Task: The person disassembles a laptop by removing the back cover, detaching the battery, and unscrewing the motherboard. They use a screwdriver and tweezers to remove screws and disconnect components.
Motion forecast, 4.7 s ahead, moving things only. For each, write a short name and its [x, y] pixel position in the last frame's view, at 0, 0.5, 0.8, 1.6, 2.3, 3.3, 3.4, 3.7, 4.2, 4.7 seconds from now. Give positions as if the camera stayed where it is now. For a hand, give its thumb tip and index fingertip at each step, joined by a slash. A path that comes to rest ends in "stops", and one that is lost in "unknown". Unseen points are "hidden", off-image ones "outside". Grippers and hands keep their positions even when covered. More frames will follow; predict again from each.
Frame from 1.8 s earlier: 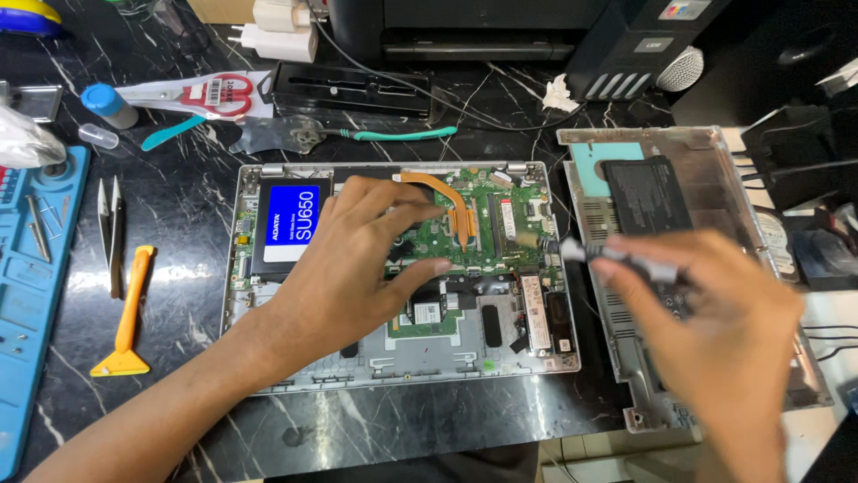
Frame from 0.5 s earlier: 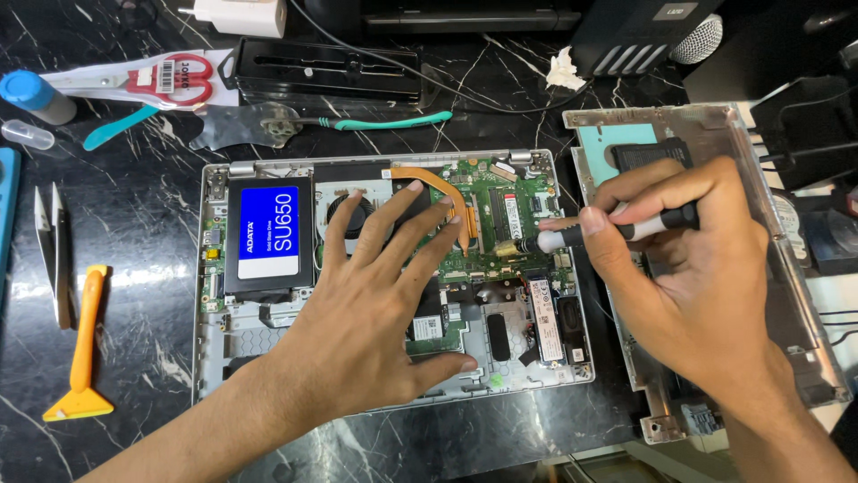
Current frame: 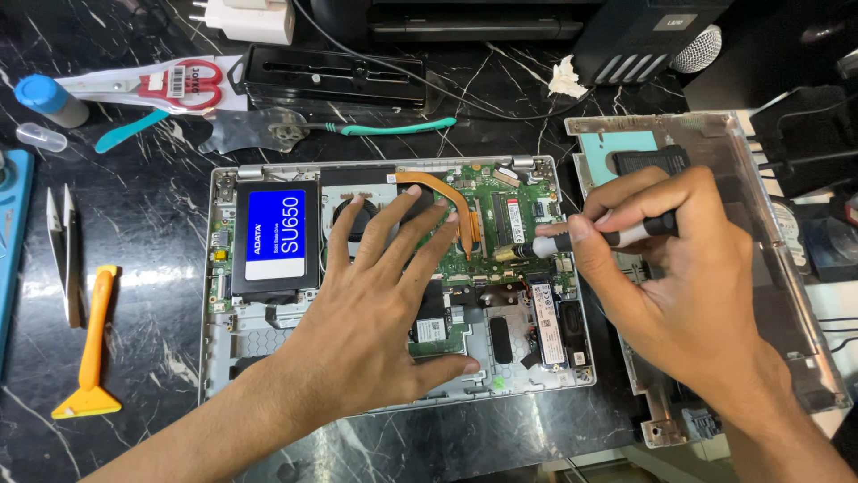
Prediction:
black and grey precision screwdriver: [593, 239] [558, 236] [553, 233] [550, 226] [556, 226] [553, 218] [550, 218] [546, 223] [539, 228] [547, 222]
left hand: [477, 374]/[459, 221] [481, 373]/[442, 214] [480, 373]/[442, 217] [482, 374]/[445, 223] stops
right hand: [577, 224]/[620, 219] [534, 230]/[562, 215] [528, 230]/[561, 210] [520, 202]/[560, 201] [532, 195]/[563, 201] [533, 192]/[521, 174] [530, 200]/[513, 185] [507, 219]/[534, 185] [512, 211]/[549, 191] [516, 216]/[543, 190]

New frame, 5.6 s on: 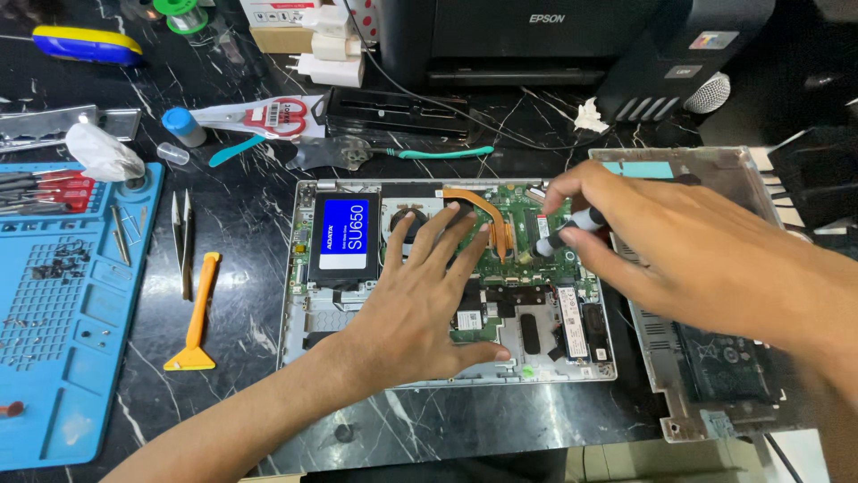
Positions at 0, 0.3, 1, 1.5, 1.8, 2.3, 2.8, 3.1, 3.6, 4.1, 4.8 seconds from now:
black and grey precision screwdriver: [570, 232] [566, 230] [569, 224] [562, 224] [565, 224] [565, 223] [570, 223] [567, 220] [568, 219] [575, 224] [617, 221]
right hand: [573, 244]/[559, 206] [572, 229]/[551, 204] [564, 226]/[549, 198] [557, 231]/[559, 202] [568, 237]/[554, 206] [555, 245]/[556, 199] [577, 218]/[559, 195] [589, 233]/[562, 190] [579, 229]/[557, 192] [580, 217]/[569, 199] [606, 241]/[614, 213]

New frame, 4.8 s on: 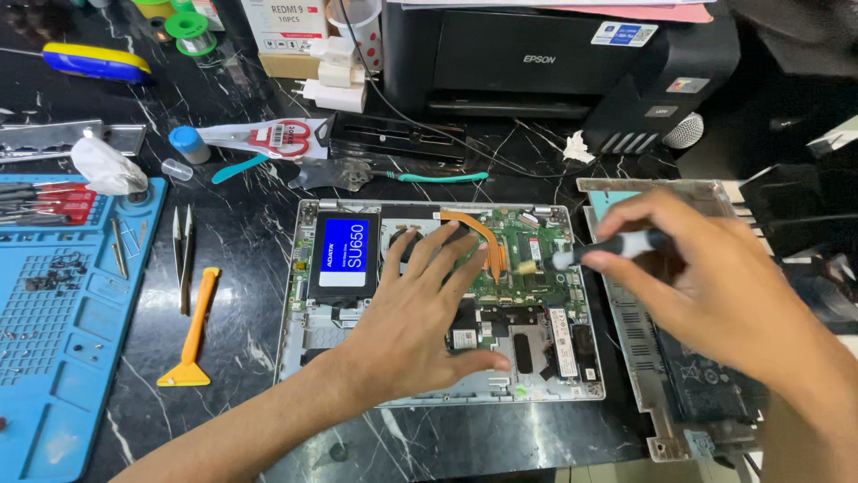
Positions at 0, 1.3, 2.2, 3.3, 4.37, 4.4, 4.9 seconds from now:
black and grey precision screwdriver: [606, 250] [595, 304] [585, 302] [572, 295] [591, 293] [597, 289] [576, 255]
left hand: [513, 369]/[485, 252] [462, 266]/[470, 273] [485, 276]/[478, 265] [505, 294]/[481, 277] [489, 276]/[488, 253] [490, 277]/[490, 247] [515, 376]/[475, 244]
right hand: [596, 267]/[603, 242] [611, 314]/[636, 320] [609, 309]/[622, 306] [598, 301]/[601, 292] [595, 301]/[632, 292] [602, 298]/[641, 286] [580, 253]/[607, 244]

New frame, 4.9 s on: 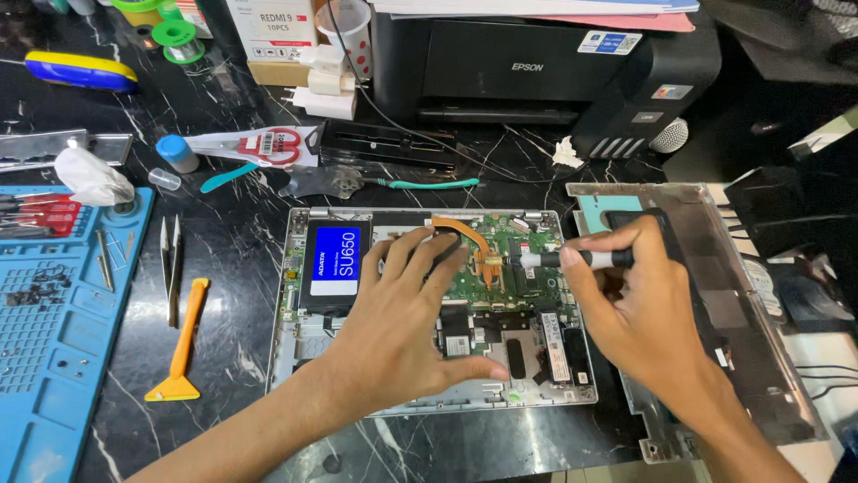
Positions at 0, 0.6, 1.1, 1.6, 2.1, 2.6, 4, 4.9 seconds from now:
black and grey precision screwdriver: [566, 260] [555, 258] [553, 259] [553, 257] [544, 260] [496, 222] [502, 218] [503, 215]
left hand: [508, 382]/[466, 251] [495, 419]/[459, 251] [496, 419]/[458, 256] [496, 418]/[448, 243] [496, 417]/[441, 239] [495, 417]/[435, 241] [496, 415]/[440, 242] [495, 415]/[443, 243]
right hand: [569, 258]/[595, 249] [554, 259]/[574, 252] [552, 258]/[573, 250] [552, 257]/[572, 248] [543, 262]/[562, 250] [491, 215]/[498, 206] [467, 208]/[500, 208] [510, 221]/[499, 197]

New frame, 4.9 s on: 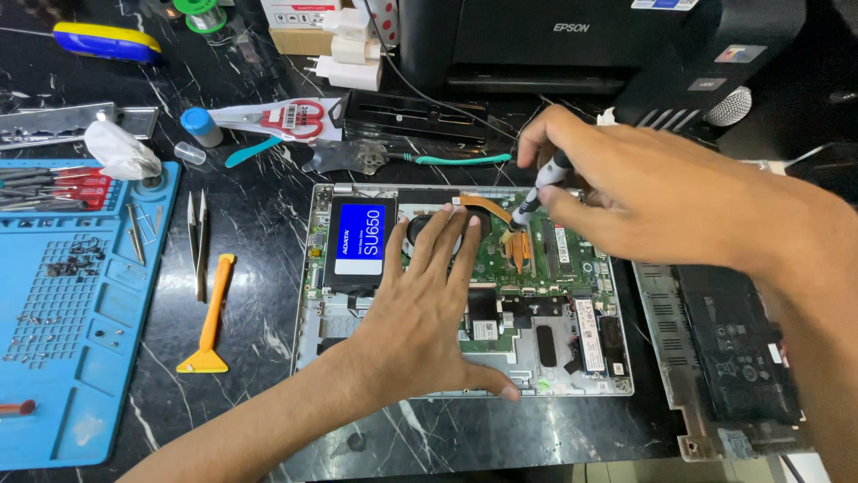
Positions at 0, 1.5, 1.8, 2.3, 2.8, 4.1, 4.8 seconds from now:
black and grey precision screwdriver: [540, 190] [540, 195] [541, 200] [545, 199] [549, 201] [589, 260] [579, 262]
left hand: [524, 401]/[473, 220] [524, 402]/[474, 221] [524, 401]/[475, 221] [523, 402]/[479, 220] [526, 319]/[493, 215] [467, 217]/[467, 213] [471, 237]/[478, 240]
right hand: [549, 197]/[537, 170] [519, 188]/[543, 186] [529, 188]/[544, 186] [531, 210]/[549, 183] [574, 223]/[547, 174] [621, 264]/[621, 264] [589, 283]/[610, 286]

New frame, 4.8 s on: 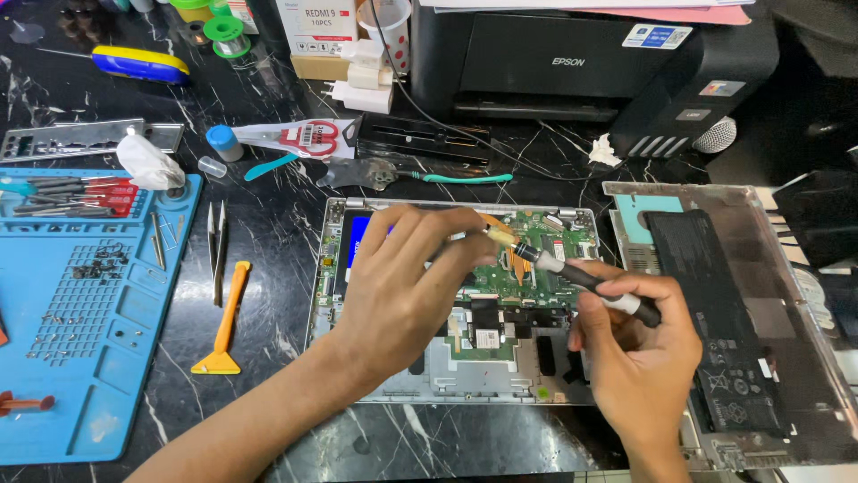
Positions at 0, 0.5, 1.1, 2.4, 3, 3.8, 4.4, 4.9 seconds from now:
black and grey precision screwdriver: [576, 275] [564, 289] [569, 290] [620, 233] [572, 191] stops
left hand: [479, 246]/[485, 249] [473, 240]/[482, 239] [480, 246]/[483, 247] [526, 331]/[507, 258] [510, 300]/[497, 246] [508, 298]/[487, 242] [507, 301]/[483, 247] [505, 300]/[481, 247]
right hand: [586, 294]/[606, 297] [569, 306]/[582, 322] [579, 304]/[588, 315] [612, 228]/[638, 220] [562, 161]/[562, 167] [604, 199]/[568, 173] [574, 202]/[577, 170] [602, 200]/[576, 165]

